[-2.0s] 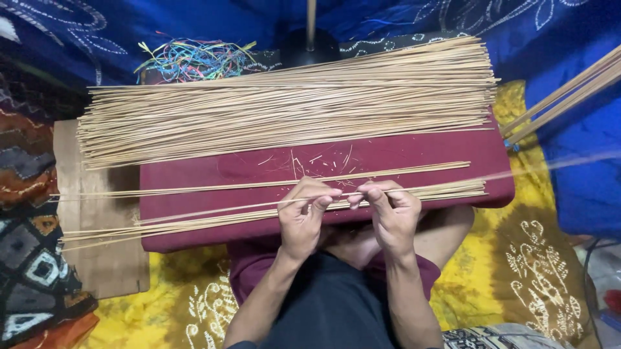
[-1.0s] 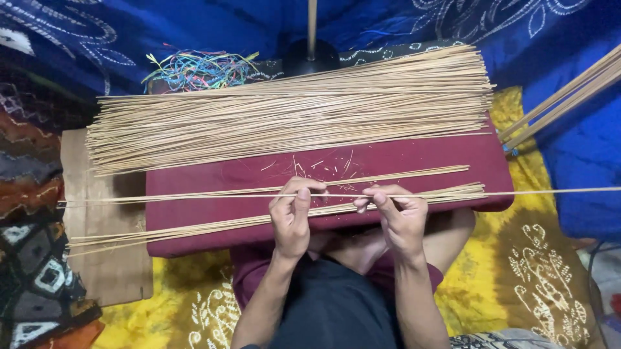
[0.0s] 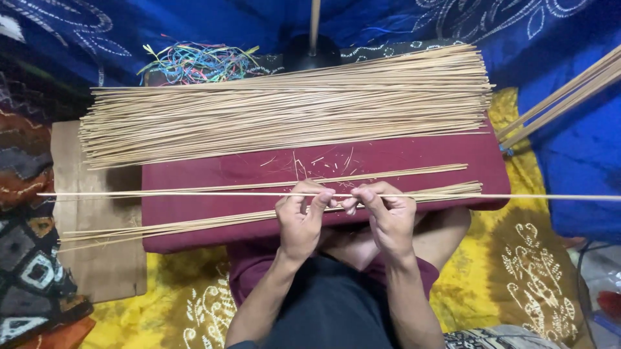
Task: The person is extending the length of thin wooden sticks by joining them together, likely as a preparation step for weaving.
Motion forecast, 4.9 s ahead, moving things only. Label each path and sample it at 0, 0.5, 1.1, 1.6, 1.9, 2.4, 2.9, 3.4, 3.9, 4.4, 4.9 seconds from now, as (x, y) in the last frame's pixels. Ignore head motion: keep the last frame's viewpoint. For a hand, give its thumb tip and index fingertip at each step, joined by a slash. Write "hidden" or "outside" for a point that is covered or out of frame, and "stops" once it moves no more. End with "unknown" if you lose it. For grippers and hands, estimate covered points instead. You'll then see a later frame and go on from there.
long thin wooden stick: (335, 195) (333, 194) (321, 192) (305, 188) (306, 186) (299, 189) (296, 194) (301, 188) (303, 184) (304, 182) (293, 196)
left hand: (331, 189)/(335, 196) (305, 186)/(321, 180) (323, 188)/(329, 188) (318, 184)/(322, 183) (319, 182)/(323, 182) (324, 183)/(325, 185) (336, 185)/(337, 186) (320, 182)/(326, 183) (311, 178)/(317, 179) (298, 175)/(315, 179) (340, 188)/(341, 189)
right hand: (364, 191)/(354, 193) (360, 192)/(353, 194) (380, 186)/(375, 197) (393, 176)/(387, 181) (378, 189)/(376, 191) (386, 186)/(375, 189) (367, 189)/(365, 188) (357, 185)/(353, 188) (387, 198)/(382, 171) (393, 182)/(384, 185) (370, 190)/(372, 194)

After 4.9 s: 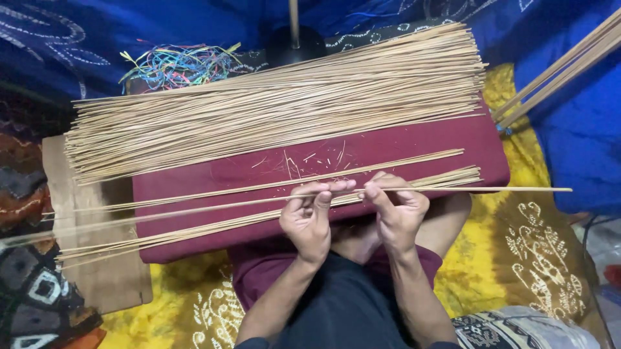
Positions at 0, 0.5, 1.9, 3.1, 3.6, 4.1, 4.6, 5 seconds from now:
long thin wooden stick: (286, 198) (283, 189) (281, 194) (273, 215) (273, 226) (268, 221) (266, 214) (275, 196)
left hand: (332, 187)/(334, 188) (320, 184)/(321, 185) (319, 185)/(319, 187) (324, 197)/(326, 200) (327, 200)/(331, 205) (325, 201)/(328, 205) (325, 199)/(326, 202) (320, 185)/(316, 185)
right hand: (366, 187)/(368, 191) (366, 194)/(365, 193) (366, 199)/(368, 189) (377, 194)/(368, 189) (371, 190)/(367, 190) (370, 193)/(367, 192) (372, 190)/(369, 190) (392, 182)/(383, 181)

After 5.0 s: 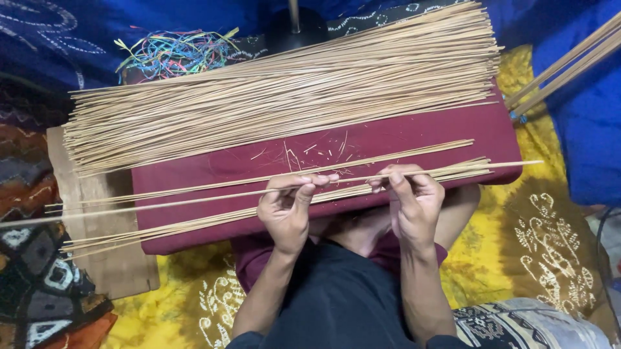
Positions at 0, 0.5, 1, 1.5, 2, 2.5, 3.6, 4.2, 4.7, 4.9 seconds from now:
long thin wooden stick: (272, 190) (288, 194) (285, 209) (285, 211) (285, 216) (278, 218) (277, 183) (282, 181) (300, 177) (304, 173)
left hand: (316, 179)/(313, 179) (325, 179)/(330, 184) (332, 189)/(337, 195) (335, 188)/(341, 196) (337, 189)/(342, 197) (337, 189)/(343, 196) (322, 178)/(327, 175) (321, 174)/(325, 172) (319, 171)/(322, 168) (309, 170)/(312, 165)
right hand: (394, 175)/(385, 173) (393, 181)/(388, 172) (373, 187)/(390, 182) (374, 187)/(393, 181) (374, 186)/(394, 178) (371, 187)/(391, 174) (361, 191)/(378, 188) (367, 193)/(382, 193) (396, 181)/(394, 178) (432, 177)/(423, 176)

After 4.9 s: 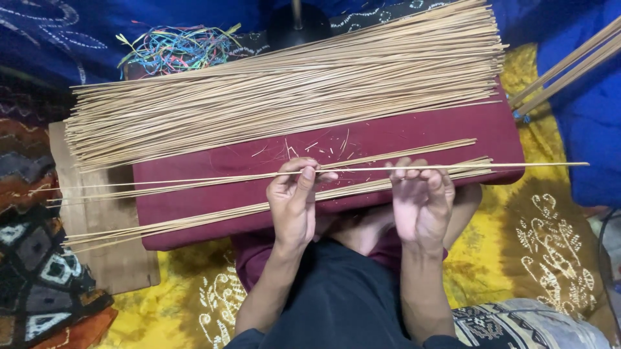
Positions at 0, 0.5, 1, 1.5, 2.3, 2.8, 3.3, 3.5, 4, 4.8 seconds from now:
long thin wooden stick: (306, 172) (275, 169) (265, 170) (282, 163) (306, 104) (290, 130) (289, 137) (287, 141) (265, 164) (241, 181)
left hand: (310, 168)/(313, 163) (274, 167)/(277, 162) (280, 165)/(284, 161) (317, 168)/(319, 167) (198, 132)/(197, 125) (226, 161)/(212, 132) (200, 145)/(159, 126) (192, 158)/(186, 139) (275, 160)/(280, 157) (300, 173)/(302, 172)
right hand: (434, 176)/(425, 176) (500, 167)/(485, 164) (444, 167)/(434, 142) (430, 153)/(410, 160) (538, 150)/(517, 148) (499, 143)/(476, 147) (485, 144)/(460, 145) (482, 144)/(457, 146) (406, 160)/(400, 167) (381, 174)/(366, 172)

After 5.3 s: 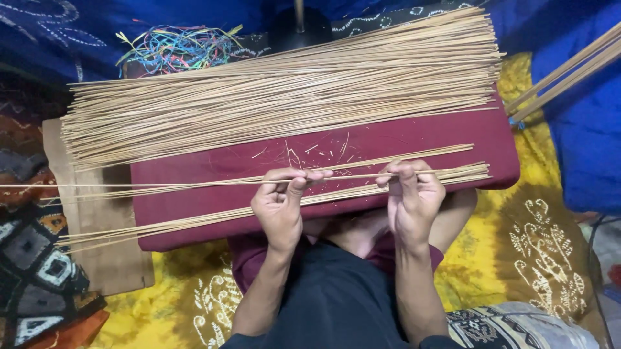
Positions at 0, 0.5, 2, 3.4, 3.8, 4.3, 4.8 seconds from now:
long thin wooden stick: (228, 183) (225, 177) (235, 178) (256, 180) (254, 173) (261, 174) (265, 176)
left hand: (305, 173)/(309, 175) (307, 171)/(314, 170) (166, 184)/(192, 194) (251, 183)/(245, 181) (245, 175)/(245, 172) (248, 179)/(249, 175) (240, 150)/(238, 146)
right hand: (409, 168)/(393, 172) (398, 167)/(378, 175) (467, 139)/(466, 134) (423, 156)/(425, 151) (426, 152)/(425, 148) (421, 158)/(421, 150) (387, 120)/(388, 112)

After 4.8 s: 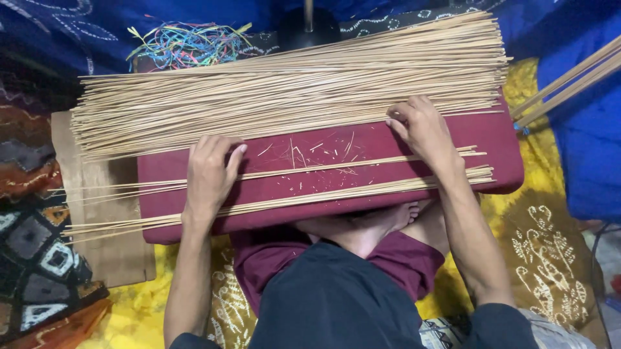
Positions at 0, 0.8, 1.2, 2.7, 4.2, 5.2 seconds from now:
long thin wooden stick: (310, 130) (335, 120) (354, 128) (352, 177) (342, 171) (337, 169)
left hand: (243, 148)/(242, 145) (210, 140)/(227, 137) (224, 134)/(243, 140) (314, 172)/(340, 174) (299, 174)/(313, 171) (301, 175)/(313, 166)
right hand: (389, 122)/(390, 115) (424, 104)/(435, 107) (415, 108)/(427, 98) (402, 168)/(387, 179) (385, 162)/(369, 167) (380, 163)/(362, 166)

